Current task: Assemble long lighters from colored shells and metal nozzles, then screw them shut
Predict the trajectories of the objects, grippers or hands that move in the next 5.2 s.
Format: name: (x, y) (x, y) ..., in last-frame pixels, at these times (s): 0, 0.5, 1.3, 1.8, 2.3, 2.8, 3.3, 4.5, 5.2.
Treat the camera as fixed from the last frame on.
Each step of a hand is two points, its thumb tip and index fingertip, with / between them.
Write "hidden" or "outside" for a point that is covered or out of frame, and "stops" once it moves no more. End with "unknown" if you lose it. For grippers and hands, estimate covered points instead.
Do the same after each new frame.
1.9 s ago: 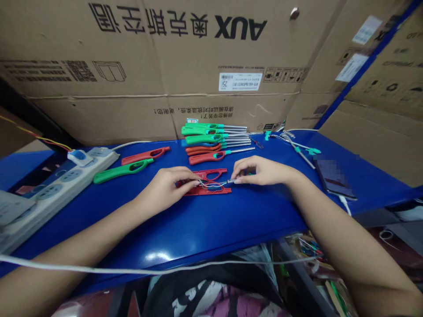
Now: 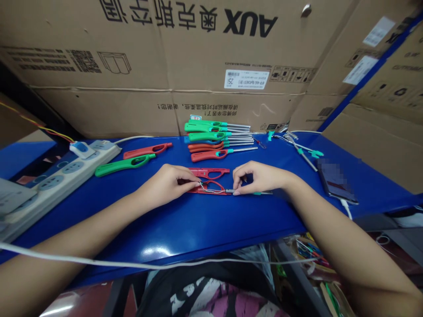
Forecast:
red lighter shell half: (206, 190) (206, 189) (207, 187) (204, 187) (205, 186) (201, 189) (196, 200) (207, 188) (206, 185)
metal nozzle with wires: (249, 193) (239, 185) (246, 179) (237, 181) (237, 182) (224, 184) (224, 190) (227, 184) (247, 183)
left hand: (202, 185)/(203, 185) (203, 186)/(202, 188) (201, 185)/(202, 188) (199, 184)/(202, 189) (198, 191)/(198, 188) (197, 193)/(203, 183) (200, 206)/(216, 192) (205, 193)/(205, 193) (203, 191)/(210, 190)
right hand: (236, 197)/(236, 193) (232, 189)/(234, 188) (223, 186)/(237, 180) (222, 187)/(236, 180) (224, 186)/(236, 181) (217, 193)/(215, 187) (218, 203)/(220, 194) (220, 191)/(218, 189) (273, 146)/(267, 136)

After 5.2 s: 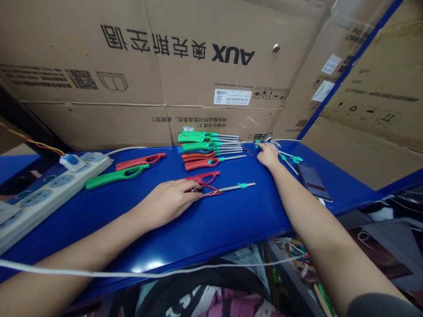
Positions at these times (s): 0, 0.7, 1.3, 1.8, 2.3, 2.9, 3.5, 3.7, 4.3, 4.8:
metal nozzle with wires: (237, 187) (237, 187) (237, 187) (237, 187) (235, 188) (222, 190) (221, 191) (222, 191) (233, 188) hidden
teal plastic trigger: (258, 144) (262, 141) (223, 182) (222, 181) (220, 181) (220, 181) (220, 181) (220, 181) (222, 182) (206, 190)
left hand: (197, 198)/(204, 197) (193, 200)/(205, 195) (199, 200)/(200, 192) (200, 198)/(203, 197) (198, 196)/(200, 198) (199, 198)/(198, 200) (200, 201)/(198, 204) (199, 197)/(199, 197) (199, 198)/(203, 187) (200, 200)/(200, 191)
right hand: (260, 154)/(254, 145) (262, 139)/(261, 138) (225, 184)/(230, 181) (227, 185)/(229, 185) (227, 191)/(229, 187) (223, 192)/(226, 193) (224, 191)/(228, 192) (224, 193)/(227, 193) (228, 186)/(228, 180) (213, 190)/(212, 192)

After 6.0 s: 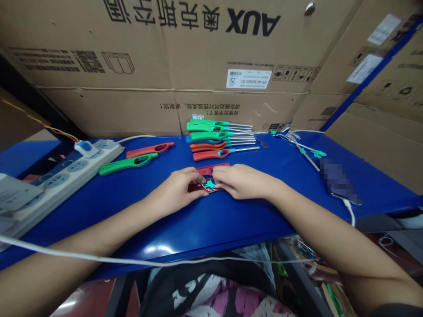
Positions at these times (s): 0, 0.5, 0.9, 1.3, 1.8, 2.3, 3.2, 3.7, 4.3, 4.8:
red lighter shell half: (202, 188) (202, 189) (210, 189) (212, 187) (213, 188) (207, 185) (209, 186) (208, 186) (208, 187) (202, 186)
metal nozzle with wires: hidden hidden hidden (237, 182) (239, 181) (241, 179) (251, 183) stops
left hand: (208, 192)/(205, 186) (209, 192)/(212, 176) (207, 193)/(213, 185) (201, 196)/(212, 184) (196, 192)/(212, 185) (204, 189)/(212, 174) (204, 188)/(212, 176) (205, 189)/(213, 176) (204, 189)/(213, 177) (213, 188)/(215, 170)
right hand: (218, 186)/(219, 188) (216, 187)/(219, 187) (214, 186)/(220, 181) (226, 183)/(230, 176) (227, 187)/(232, 181) (229, 176)/(234, 175) unknown

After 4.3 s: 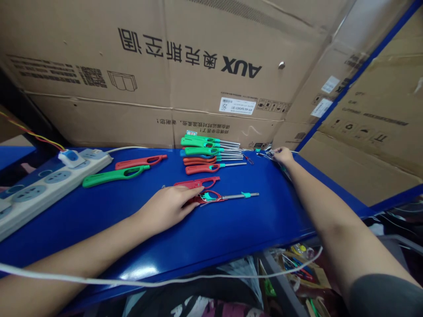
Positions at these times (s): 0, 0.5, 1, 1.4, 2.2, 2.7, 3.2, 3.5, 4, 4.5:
small translucent valve with tube: hidden (243, 140) (188, 174) (190, 174) (200, 186) stops
left hand: (196, 203)/(205, 190) (206, 201)/(208, 184) (197, 175)/(199, 172) (199, 178)/(194, 183) (205, 191)/(198, 190) (204, 193)/(199, 192) (204, 194)/(199, 193) stops
right hand: (273, 156)/(273, 154) (248, 142)/(248, 139) (203, 189)/(200, 173) (208, 204)/(207, 203) (208, 188)/(209, 189) (209, 186)/(207, 189) (208, 188)/(206, 190) (207, 190)/(206, 191) (207, 185)/(209, 190) (206, 186)/(207, 189)

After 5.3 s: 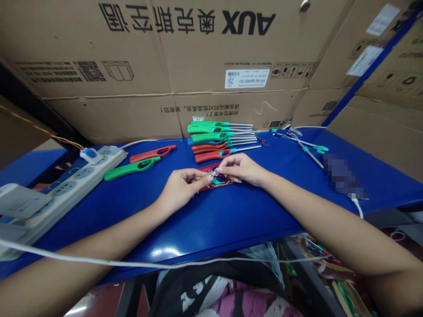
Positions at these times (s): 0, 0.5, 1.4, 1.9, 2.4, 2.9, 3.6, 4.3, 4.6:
small translucent valve with tube: (213, 174) (213, 177) (213, 177) (212, 174) (212, 173) (209, 182) stops
left hand: (216, 179)/(211, 179) (217, 179)/(212, 182) (215, 182)/(212, 181) (215, 177)/(210, 178) (215, 177)/(213, 180) (210, 186)/(208, 181) (207, 186)/(209, 186) stops
right hand: (216, 170)/(219, 174) (214, 173)/(218, 176) (214, 175)/(218, 178) (215, 168)/(219, 173) (213, 169)/(220, 174) (225, 151)/(224, 158) (216, 167)/(218, 168) (213, 181)/(214, 171) (212, 181)/(214, 172)

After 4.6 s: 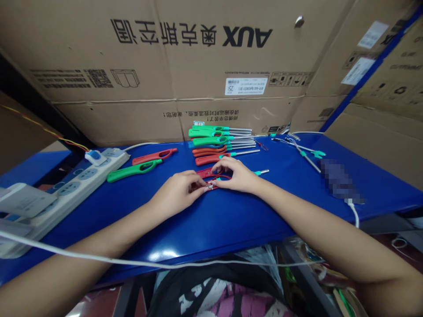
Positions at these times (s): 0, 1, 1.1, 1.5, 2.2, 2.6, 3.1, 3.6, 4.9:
left hand: (208, 189)/(207, 190) (206, 189)/(206, 189) (206, 189)/(206, 189) (206, 189)/(206, 189) (207, 190)/(203, 190) (213, 198)/(223, 187) (214, 198)/(224, 186) (215, 198)/(223, 187) (214, 199)/(220, 187)
right hand: (212, 183)/(214, 174) (223, 185)/(220, 181) (224, 187)/(222, 183) (225, 188)/(224, 184) (229, 184)/(223, 182) (228, 185)/(223, 183) (228, 186)/(223, 182) (230, 185)/(223, 183) (228, 182)/(227, 181)

